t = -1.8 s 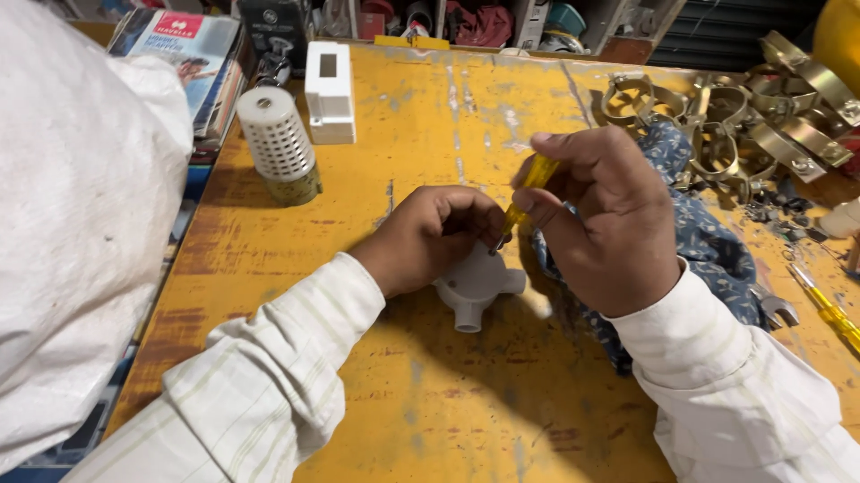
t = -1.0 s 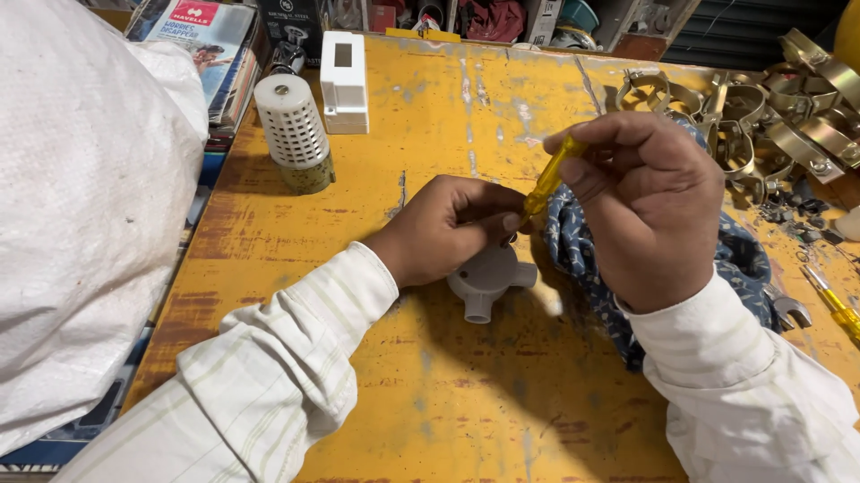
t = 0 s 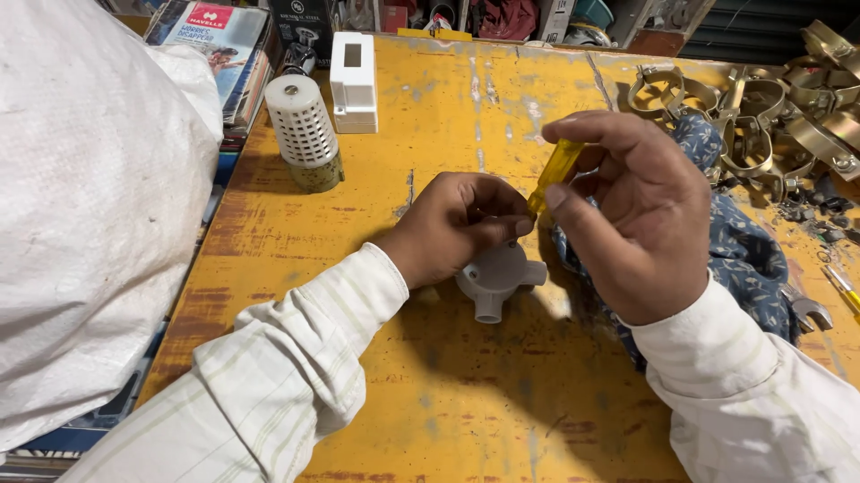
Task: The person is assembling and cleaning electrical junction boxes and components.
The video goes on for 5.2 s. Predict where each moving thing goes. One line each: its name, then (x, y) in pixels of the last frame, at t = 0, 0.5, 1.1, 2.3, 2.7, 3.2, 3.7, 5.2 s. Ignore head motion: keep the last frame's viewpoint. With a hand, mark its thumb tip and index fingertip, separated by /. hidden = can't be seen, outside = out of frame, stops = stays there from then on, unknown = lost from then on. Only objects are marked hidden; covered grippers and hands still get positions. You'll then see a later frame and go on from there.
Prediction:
yellow-handled screwdriver: (548, 185) (564, 190) (506, 225) (507, 228) (504, 235) (512, 228) (500, 218) hidden
left hand: (514, 227)/(525, 214) (508, 204)/(523, 202) (512, 224)/(528, 209) (520, 227)/(533, 218) (526, 234)/(535, 222) (463, 243)/(505, 224) (497, 274)/(491, 251) (484, 281)/(485, 277)
right hand: (567, 182)/(572, 129) (589, 170)/(619, 125) (520, 216)/(549, 174) (524, 216)/(555, 185) (516, 245)/(546, 217) (540, 215)/(565, 176) (523, 242)/(557, 173) (558, 253)/(539, 238)

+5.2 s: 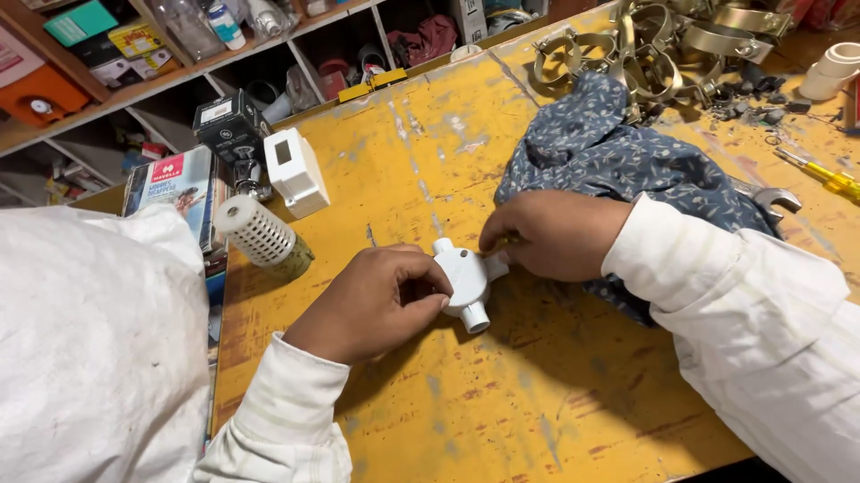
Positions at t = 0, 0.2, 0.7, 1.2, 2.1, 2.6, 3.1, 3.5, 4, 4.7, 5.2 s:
left hand: (439, 302)/(442, 297) (445, 301)/(433, 298) (464, 301)/(424, 302) (445, 306)/(423, 297) (449, 302)/(423, 300) (460, 328)/(464, 237) (460, 327)/(466, 258) (459, 324)/(466, 256) (455, 320)/(462, 240) (453, 325)/(447, 260) (453, 328)/(460, 249)
right hand: (502, 247)/(483, 241) (512, 289)/(485, 263) (507, 294)/(486, 268) (509, 294)/(488, 264) (508, 291)/(487, 259) (506, 294)/(488, 261) (508, 293)/(493, 264) (509, 293)/(490, 261) (503, 290)/(484, 261) stops

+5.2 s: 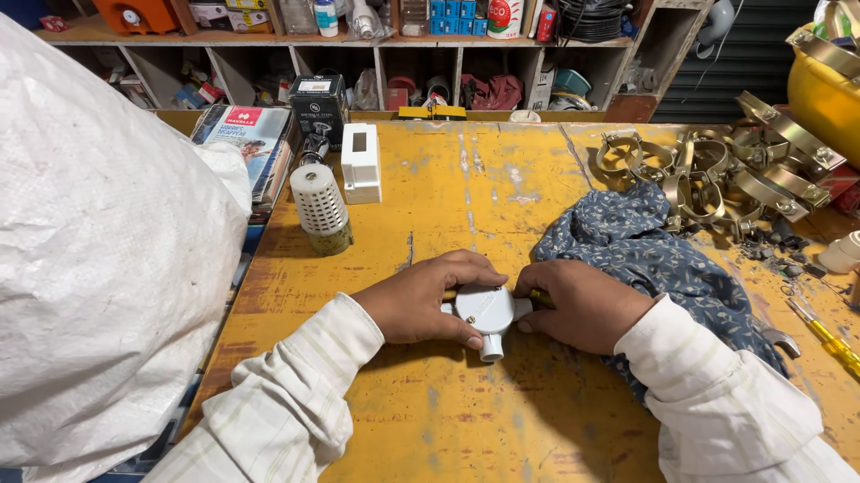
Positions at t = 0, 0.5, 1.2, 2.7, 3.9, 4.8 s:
yellow-handled screwdriver: (535, 294) (536, 293) hidden (521, 307) (544, 279) (533, 279)
white four-way junction box: (485, 313) (487, 309) (496, 308) (503, 308) (510, 313) (512, 318)
round white junction box lid: (485, 306) (485, 306) (485, 306) (485, 306) (503, 309) (508, 312)
small brass screw: (470, 319) (470, 319) hidden (491, 323) (519, 287) hidden
left hand: (475, 349)/(503, 280) (477, 347)/(499, 270) (499, 352)/(495, 277) (498, 348)/(489, 280) (503, 362)/(490, 269) (505, 358)/(492, 285)
right hand: (526, 327)/(515, 296) (528, 326)/(518, 298) (500, 331)/(495, 320) (501, 339)/(492, 313) (527, 291)/(520, 281) (513, 291)/(513, 280)

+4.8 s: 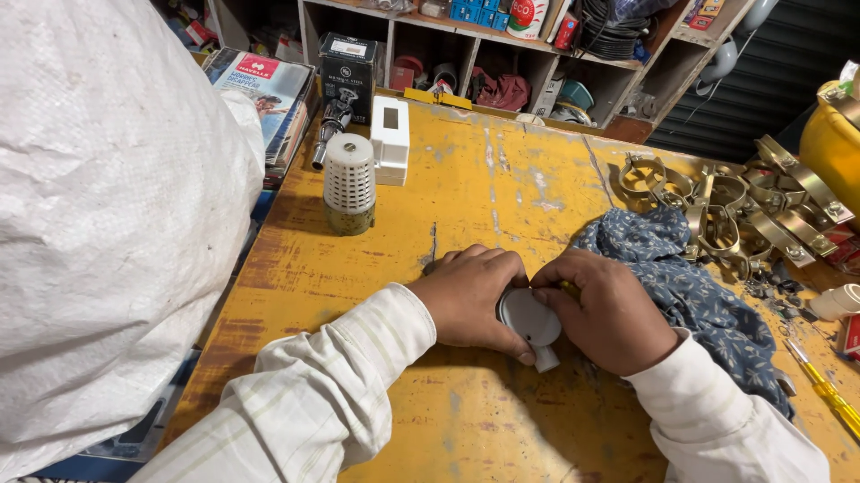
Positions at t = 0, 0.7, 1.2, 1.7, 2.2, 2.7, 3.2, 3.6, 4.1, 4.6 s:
yellow-handled screwdriver: (567, 286) (593, 253) (692, 233) (674, 223) (731, 219) (755, 220) (558, 350) (526, 370) stops
white four-way junction box: (528, 322) (527, 329) (515, 326) (509, 328) (497, 145) (493, 205) (489, 199) (495, 203) (583, 189) (549, 220)
round white junction box lid: (529, 315) (536, 325) (472, 256) (463, 264) stops
left hand: (527, 362)/(515, 286) (524, 367)/(543, 297) (475, 288)/(468, 230) (482, 345)/(464, 315) (475, 183)/(491, 174) (473, 230)/(494, 220) (455, 194)/(453, 179) (459, 195)/(459, 179) (478, 213)/(475, 189) (464, 202)/(461, 191)
right hand: (542, 295)/(543, 284) (564, 267)/(564, 243) (672, 221)/(691, 195) (633, 221)/(683, 214) (670, 199)/(722, 215) (667, 204)/(715, 222) (531, 351)/(543, 335) (527, 347)/(534, 320) (604, 229)/(614, 218) (574, 250)/(592, 245)

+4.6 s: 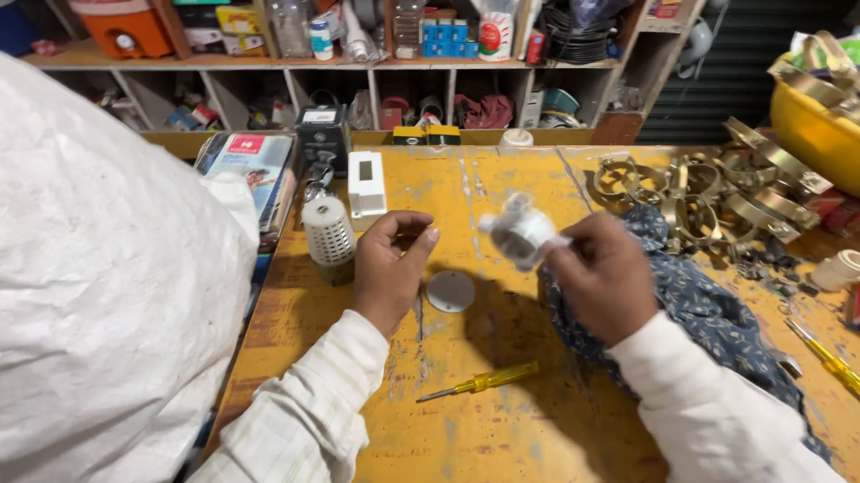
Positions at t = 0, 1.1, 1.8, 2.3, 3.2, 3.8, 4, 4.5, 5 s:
white four-way junction box: (521, 233) (441, 219) (489, 259) (497, 261) (503, 263) (511, 269) (507, 267) (509, 267) (512, 293)
round white junction box lid: (450, 291) (468, 327) (533, 263) (519, 263) (591, 197) (596, 190) (594, 190) (567, 218) (517, 284)
left hand: (434, 233)/(432, 223) (411, 208)/(426, 213) (458, 237)/(474, 227) (489, 265)/(486, 237) (481, 269)/(489, 235) (487, 272)/(500, 234) (480, 266)/(487, 242) (484, 251)/(488, 219) (476, 239)/(511, 248)
right hand: (544, 260)/(560, 253) (481, 352)/(455, 313) (539, 250)/(541, 237) (524, 254)/(540, 243) (590, 219)/(599, 190) (602, 213)/(607, 186) (600, 215)/(605, 183) (571, 254)/(576, 205) (549, 317)/(536, 218)

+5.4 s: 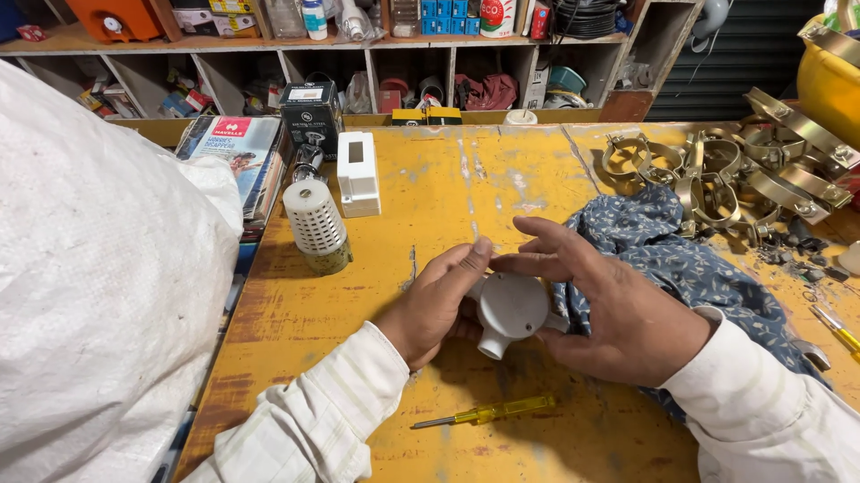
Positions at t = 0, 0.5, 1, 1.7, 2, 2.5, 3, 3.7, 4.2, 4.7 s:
white four-way junction box: (511, 309) (514, 295) (514, 295) (515, 297) (513, 296) (513, 297) (514, 296) (476, 248) (454, 249) (474, 263)
round white junction box lid: (513, 302) (518, 291) (518, 291) (517, 291) (517, 292) (517, 293) (517, 291) (477, 245) (457, 246) (478, 262)
left hand: (480, 240)/(508, 265) (500, 288)/(510, 259) (497, 286)/(508, 257) (498, 288)/(512, 262) (498, 290)/(511, 259) (501, 289)/(512, 262) (499, 287)/(511, 261) (463, 245)/(468, 218) (448, 248)/(447, 224) (468, 262)/(471, 238)
right hand: (545, 342)/(516, 221) (554, 330)/(525, 208) (552, 330)/(522, 211) (548, 330)/(520, 209) (550, 332)/(523, 208) (536, 331)/(528, 211) (535, 333)/(527, 215) (537, 315)/(540, 201) (527, 290)/(530, 280) (528, 281)/(528, 269)

